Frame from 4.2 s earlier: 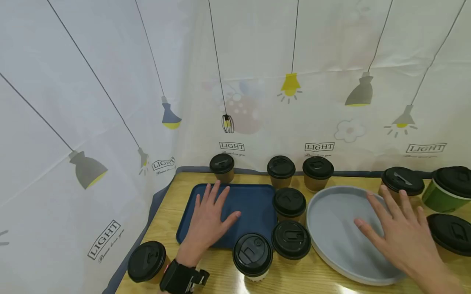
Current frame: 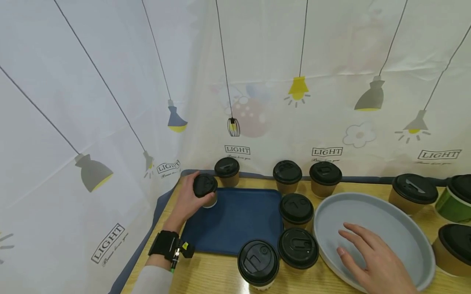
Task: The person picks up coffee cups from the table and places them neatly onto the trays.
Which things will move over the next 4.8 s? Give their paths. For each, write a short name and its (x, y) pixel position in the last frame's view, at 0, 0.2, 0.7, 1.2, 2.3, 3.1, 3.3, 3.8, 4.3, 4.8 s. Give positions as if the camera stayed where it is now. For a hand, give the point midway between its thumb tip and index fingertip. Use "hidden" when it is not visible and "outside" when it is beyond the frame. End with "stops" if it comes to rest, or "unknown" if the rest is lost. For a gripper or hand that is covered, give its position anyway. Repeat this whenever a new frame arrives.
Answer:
left hand: (209, 181) (209, 181) (202, 180) (194, 205) (196, 211) (194, 211) (190, 205) (227, 222) (246, 243) (261, 255)
right hand: (332, 236) (333, 235) (326, 231) (325, 215) (329, 213) (304, 233) (309, 228) (324, 221) (328, 222) (328, 222)

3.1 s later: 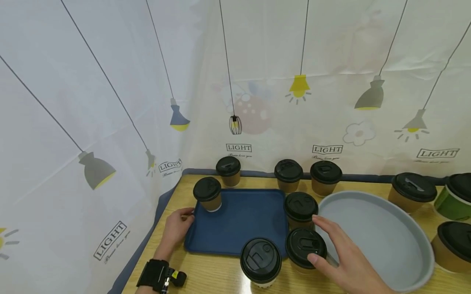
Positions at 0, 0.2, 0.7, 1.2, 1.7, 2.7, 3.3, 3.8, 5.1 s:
white printed coffee cup with black lid: (261, 263) (261, 263) (261, 263) (261, 263) (262, 263) (237, 197) (239, 190) (237, 190) (236, 197)
left hand: (196, 210) (191, 203) (229, 219) (248, 240) (263, 253) (240, 192) (242, 188) (239, 188) (194, 202)
right hand: (306, 230) (310, 225) (325, 218) (329, 219) stops

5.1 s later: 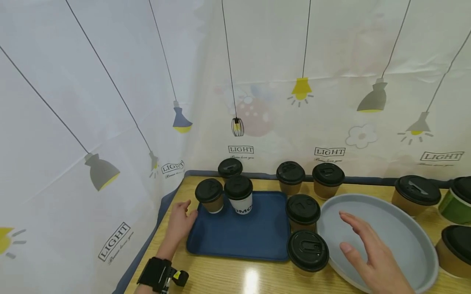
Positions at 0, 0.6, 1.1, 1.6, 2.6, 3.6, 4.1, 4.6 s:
brown paper coffee cup with black lid: (308, 252) (308, 252) (308, 252) (307, 251) (264, 206) (264, 210) (264, 210) (268, 212)
blue rectangular tray: (240, 225) (240, 225) (237, 228) (238, 235) stops
left hand: (196, 203) (198, 213) stops
right hand: (334, 221) (325, 228) (300, 242) (299, 243) (260, 201) (262, 206) (262, 206) (303, 196)

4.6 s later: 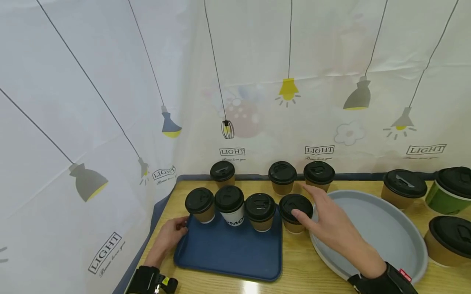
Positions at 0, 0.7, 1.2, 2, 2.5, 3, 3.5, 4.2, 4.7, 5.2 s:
brown paper coffee cup with black lid: (295, 213) (295, 213) (295, 213) (295, 213) (292, 213) (295, 207) (289, 225) (263, 250) (264, 252) (268, 253)
right hand: (294, 195) (289, 258) (290, 261) (286, 204) (285, 207) (288, 200) (280, 217) (257, 243) (258, 245) (288, 247)

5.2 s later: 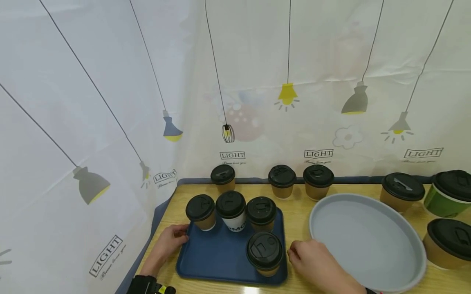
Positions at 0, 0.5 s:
right hand: (288, 250) (291, 262)

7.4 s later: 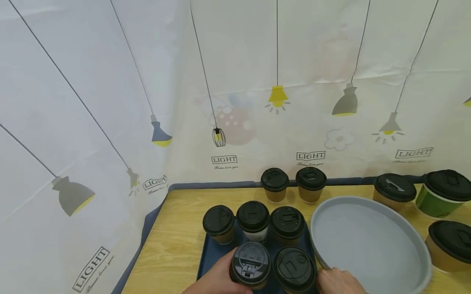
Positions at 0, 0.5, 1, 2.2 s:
round gray tray: (370, 246) (370, 245) (370, 246) (409, 253)
left hand: (253, 259) (225, 250) (201, 235) (207, 237)

